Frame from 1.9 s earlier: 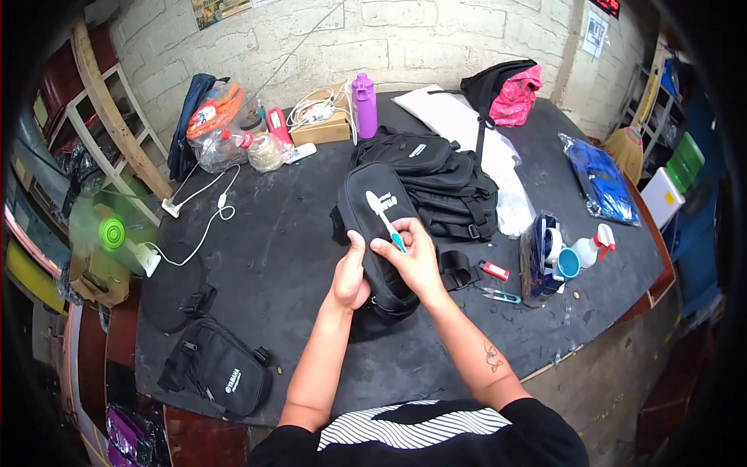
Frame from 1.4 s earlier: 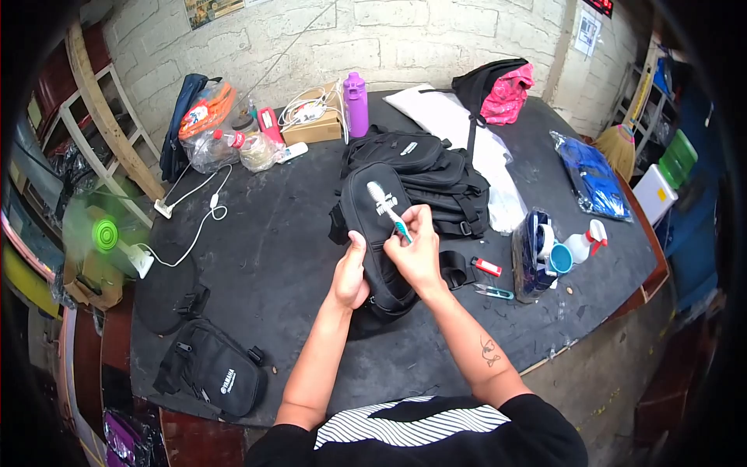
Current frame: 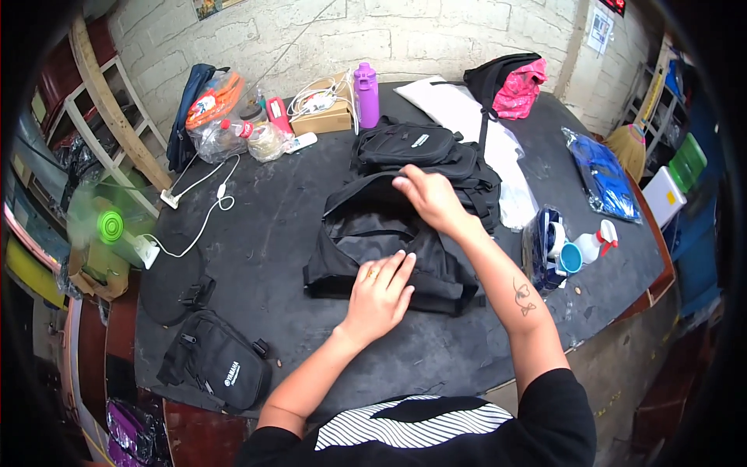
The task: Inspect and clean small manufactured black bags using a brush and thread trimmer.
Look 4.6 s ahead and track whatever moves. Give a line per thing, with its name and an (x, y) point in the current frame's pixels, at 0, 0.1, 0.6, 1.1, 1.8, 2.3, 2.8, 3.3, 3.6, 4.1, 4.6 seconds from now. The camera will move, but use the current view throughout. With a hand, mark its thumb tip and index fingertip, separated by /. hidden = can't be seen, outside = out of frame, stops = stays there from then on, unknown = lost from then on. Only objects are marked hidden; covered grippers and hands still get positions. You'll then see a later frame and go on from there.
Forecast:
black Yamaha bag: (383, 245) (384, 234) (385, 233) (374, 228) (403, 206) (376, 209) (368, 224) (367, 229) (363, 226) (364, 234) (359, 230)
left hand: (408, 287)/(410, 257) (402, 287)/(404, 255) (415, 298)/(415, 262) (350, 227)/(347, 213) (353, 230)/(360, 222) (386, 239)/(373, 215) (389, 242)/(372, 218) (396, 243)/(382, 223) (398, 243)/(383, 223) (388, 243)/(373, 227) (386, 243)/(371, 223)
right hand: (396, 187)/(407, 185) (396, 172)/(411, 177) (413, 174)/(423, 181) (405, 253)/(391, 260) (463, 214)/(436, 211) (426, 224)/(406, 256) (500, 269)/(500, 265) (411, 240)/(417, 238) (410, 240)/(418, 238) (432, 221)/(432, 230) (397, 236)/(404, 233)

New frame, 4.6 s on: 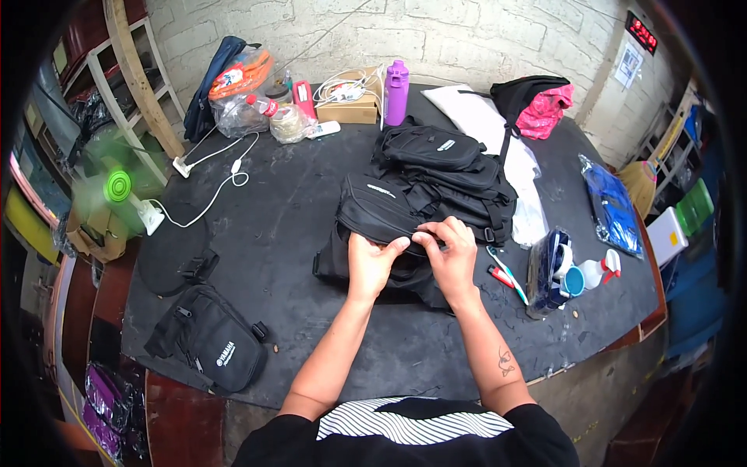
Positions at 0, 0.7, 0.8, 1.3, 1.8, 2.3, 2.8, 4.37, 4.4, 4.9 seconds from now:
black Yamaha bag: (381, 224) (388, 228) (392, 230) (391, 230) (393, 230) (393, 230) (398, 228) (410, 230) (410, 230) (408, 236)
left hand: (406, 241)/(393, 219) (415, 243)/(401, 220) (415, 243)/(402, 221) (408, 240)/(400, 221) (416, 242)/(405, 217) (417, 240)/(406, 215) (413, 236)/(402, 213) (429, 242)/(422, 219) (428, 242)/(421, 219) (369, 209)/(384, 203)
right hand: (418, 235)/(425, 233) (437, 222)/(441, 218) (451, 209)/(459, 202) (430, 249)/(423, 223) (438, 229)/(435, 215) (433, 237)/(427, 217) (454, 237)/(449, 222) (442, 230)/(444, 220) (442, 233)/(444, 222) (495, 266)/(502, 265)

